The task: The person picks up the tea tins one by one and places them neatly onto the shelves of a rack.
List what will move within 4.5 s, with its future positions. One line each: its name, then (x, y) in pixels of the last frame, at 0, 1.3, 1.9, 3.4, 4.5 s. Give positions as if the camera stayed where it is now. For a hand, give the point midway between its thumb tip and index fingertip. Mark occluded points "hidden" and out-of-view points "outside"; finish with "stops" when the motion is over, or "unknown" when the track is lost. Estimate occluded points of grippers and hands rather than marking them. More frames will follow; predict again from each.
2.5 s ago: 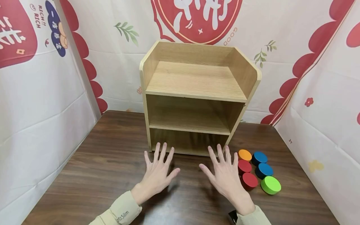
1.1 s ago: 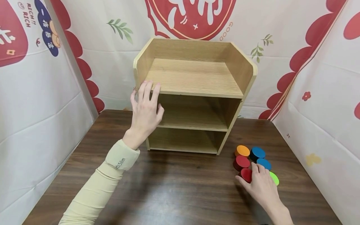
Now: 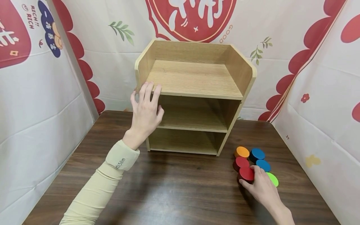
red round tea tin: (246, 174) (238, 143) (233, 130) (212, 97) (181, 78)
right hand: (252, 176) (241, 143) (237, 131) (215, 98) (185, 78)

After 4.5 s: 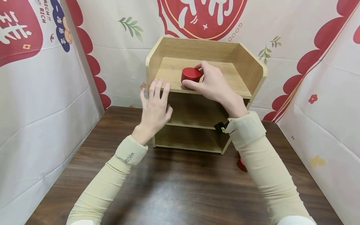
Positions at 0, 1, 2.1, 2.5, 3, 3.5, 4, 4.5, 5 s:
right hand: (195, 76) (196, 76) (235, 101) (248, 120) (265, 140) (280, 166) (279, 178) (279, 180) (278, 176)

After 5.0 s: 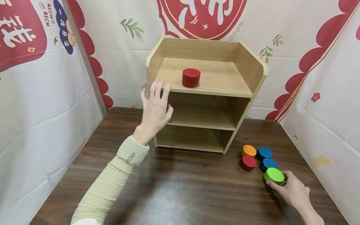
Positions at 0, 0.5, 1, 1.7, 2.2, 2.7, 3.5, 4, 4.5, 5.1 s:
lime green round tea tin: (274, 176) (272, 166) (268, 152) (262, 133) (258, 124) (253, 115) (241, 93) (231, 81) (224, 78) (222, 77)
right hand: (281, 176) (279, 167) (275, 153) (270, 136) (265, 126) (258, 117) (246, 97) (237, 85) (230, 81) (227, 80)

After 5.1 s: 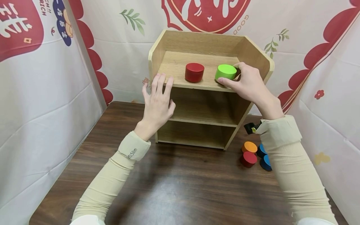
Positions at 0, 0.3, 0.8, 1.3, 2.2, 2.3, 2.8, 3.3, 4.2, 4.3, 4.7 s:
blue round tea tin: (265, 163) (265, 163) (265, 163) (265, 163) (265, 163) (265, 163) (271, 162) (271, 162) (271, 158) (271, 156) (267, 150)
left hand: (177, 89) (177, 89) (178, 102) (177, 117) stops
right hand: (231, 76) (231, 77) (233, 72) (246, 80) (274, 140) (276, 145) (275, 159) (276, 161) (275, 158) (274, 156) (270, 150)

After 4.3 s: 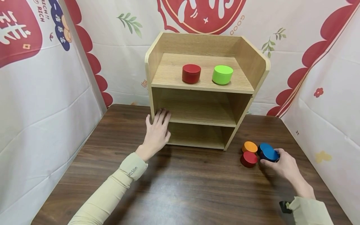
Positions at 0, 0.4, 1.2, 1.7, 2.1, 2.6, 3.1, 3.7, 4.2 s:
blue round tea tin: (269, 156) (265, 149) (247, 140) (235, 134) (226, 128) (212, 120) (201, 114) (193, 111) (189, 111)
right hand: (274, 156) (269, 150) (252, 141) (238, 135) (230, 129) (216, 122) (205, 115) (197, 112) (193, 113)

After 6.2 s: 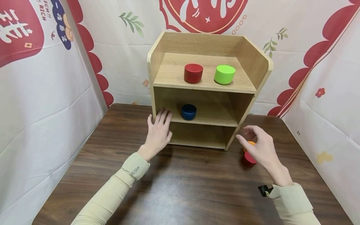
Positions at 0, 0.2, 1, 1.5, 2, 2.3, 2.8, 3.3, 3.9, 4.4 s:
red round tea tin: (249, 159) (249, 159) (249, 159) (248, 159) (244, 154) (241, 151) (235, 142) (226, 131) (216, 120) (213, 114)
right hand: (246, 134) (253, 140) (255, 161) (253, 161) (249, 156) (246, 152) (238, 146) (231, 133) (223, 121) (219, 115)

